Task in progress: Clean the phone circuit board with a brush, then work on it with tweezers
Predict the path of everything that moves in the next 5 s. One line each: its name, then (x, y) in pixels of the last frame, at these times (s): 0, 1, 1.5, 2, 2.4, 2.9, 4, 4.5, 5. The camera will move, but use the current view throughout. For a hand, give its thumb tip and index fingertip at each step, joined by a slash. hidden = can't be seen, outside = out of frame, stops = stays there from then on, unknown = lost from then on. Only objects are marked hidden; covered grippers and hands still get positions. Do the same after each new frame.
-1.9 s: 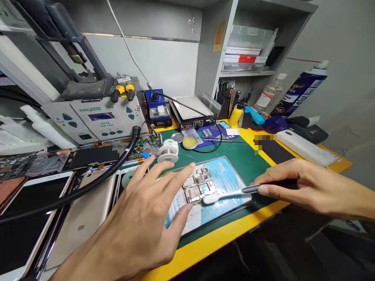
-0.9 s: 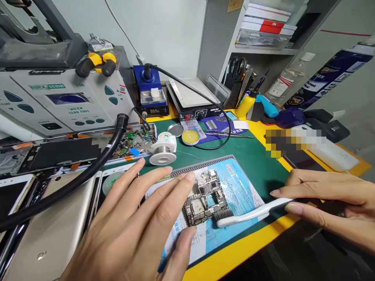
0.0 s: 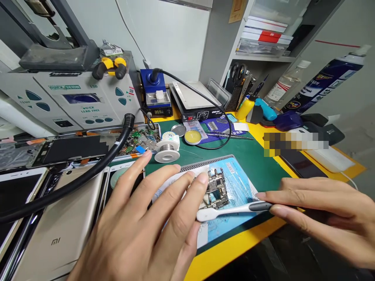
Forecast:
white and gray toothbrush: (253, 207) (248, 208) (246, 208) (258, 200) (265, 192) (262, 190) (250, 180) (251, 177) (247, 183)
phone circuit board: (214, 190) (202, 190) (203, 191) (205, 194) (207, 195) (207, 195) stops
left hand: (184, 214)/(204, 182) (185, 211)/(194, 165) (185, 212)/(195, 167) (187, 212)/(197, 168) (187, 212)/(199, 168) (187, 212)/(199, 170) (187, 213)/(200, 172) (185, 213)/(198, 172) (185, 214)/(197, 171)

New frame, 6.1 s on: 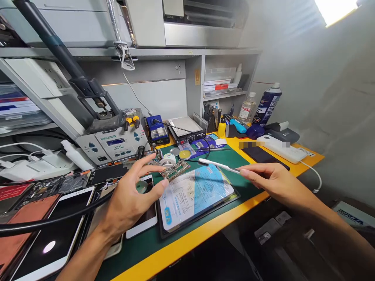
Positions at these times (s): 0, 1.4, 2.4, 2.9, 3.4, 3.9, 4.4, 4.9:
white and gray toothbrush: (230, 169) (230, 185) (243, 173) (249, 173) (262, 169) (267, 172) (217, 186) (220, 183)
phone circuit board: (175, 169) (172, 168) (191, 179) (174, 183) (187, 186) (199, 188) (195, 188) (195, 187)
left hand: (168, 178)/(156, 156) (156, 172)/(173, 181) (190, 194)/(176, 172) (173, 201)/(182, 162) (218, 184)/(217, 160) (211, 178)/(204, 164) (188, 202)/(185, 174) (186, 198)/(184, 168)
right hand: (240, 172)/(234, 173) (242, 186)/(235, 185) (254, 177)/(245, 176) (262, 177)/(252, 176) (277, 174)/(264, 175) (285, 181)/(276, 180) (228, 187)/(219, 182) (229, 186)/(221, 182)

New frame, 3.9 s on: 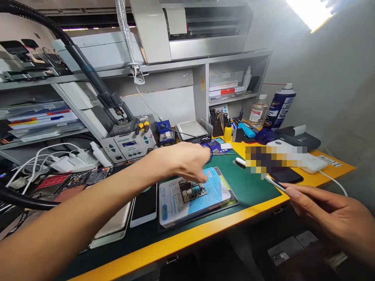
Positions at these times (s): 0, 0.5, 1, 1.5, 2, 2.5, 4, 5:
white and gray toothbrush: (270, 180) (213, 190) (217, 187) (210, 189) (221, 181) (206, 182) (205, 182) (211, 180)
left hand: (204, 180)/(200, 167) (183, 202)/(183, 176) (182, 198)/(182, 170) (181, 197)/(182, 168) (181, 198)/(182, 167) (182, 198)/(182, 167) (181, 197)/(178, 168) (182, 198)/(177, 167)
right hand: (287, 191)/(281, 189) (222, 191)/(216, 186) (224, 191)/(219, 187) (223, 189)/(218, 188) (223, 182)/(219, 180) (218, 179)/(214, 179) (218, 181)/(213, 180) (220, 179)/(216, 179)

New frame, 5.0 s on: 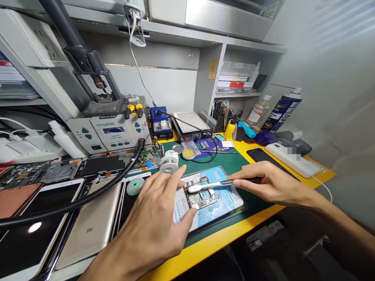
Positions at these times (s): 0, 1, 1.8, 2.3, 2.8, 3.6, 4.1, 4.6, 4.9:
white and gray toothbrush: (223, 183) (230, 175) (237, 175) (230, 176) (237, 185) (242, 196) (251, 205) (244, 203) (252, 200)
left hand: (190, 206)/(186, 168) (189, 204)/(186, 168) (189, 205)/(191, 172) stops
right hand: (236, 184)/(227, 182) (237, 176)/(229, 174) (243, 175)/(235, 174) (245, 178)/(235, 176) (250, 190)/(239, 185) (258, 204)/(244, 197) (264, 210)/(248, 201) (263, 212)/(248, 205) (265, 205)/(252, 199)

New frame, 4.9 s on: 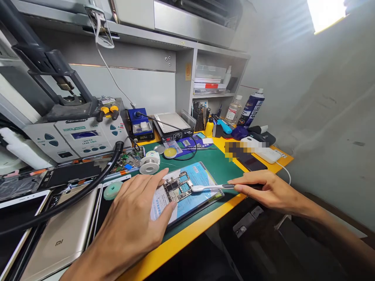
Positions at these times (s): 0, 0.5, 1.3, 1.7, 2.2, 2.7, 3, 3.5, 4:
white and gray toothbrush: (225, 187) (213, 180) (204, 184) (204, 186) (210, 184) (212, 186) (204, 178) (208, 177) (213, 179)
right hand: (234, 189)/(225, 186) (224, 178)/(217, 176) (218, 181)/(210, 180) (221, 184)/(212, 183) (221, 185)/(213, 183) (221, 187)/(213, 184) (214, 178)/(207, 177) (217, 176)/(210, 175) (219, 179)/(214, 177)

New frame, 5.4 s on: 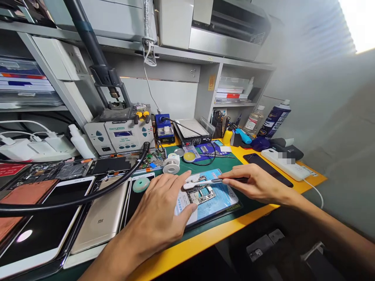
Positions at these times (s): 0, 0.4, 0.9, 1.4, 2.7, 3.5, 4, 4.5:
white and gray toothbrush: (215, 181) (216, 184) (220, 194) (223, 204) (241, 207) (257, 196) (242, 214) (237, 203)
left hand: (192, 202)/(191, 173) (192, 203)/(191, 175) (187, 212)/(195, 181) (186, 217)/(197, 181) (191, 219)/(198, 186) (189, 225)/(200, 193) (187, 205)/(197, 176) (189, 201)/(198, 173)
right hand: (228, 184)/(219, 181) (230, 187)/(221, 183) (235, 199)/(225, 195) (240, 210)/(228, 205) (255, 214)/(244, 204) (269, 207)/(261, 198) (257, 220)/(247, 213) (251, 208)/(240, 200)

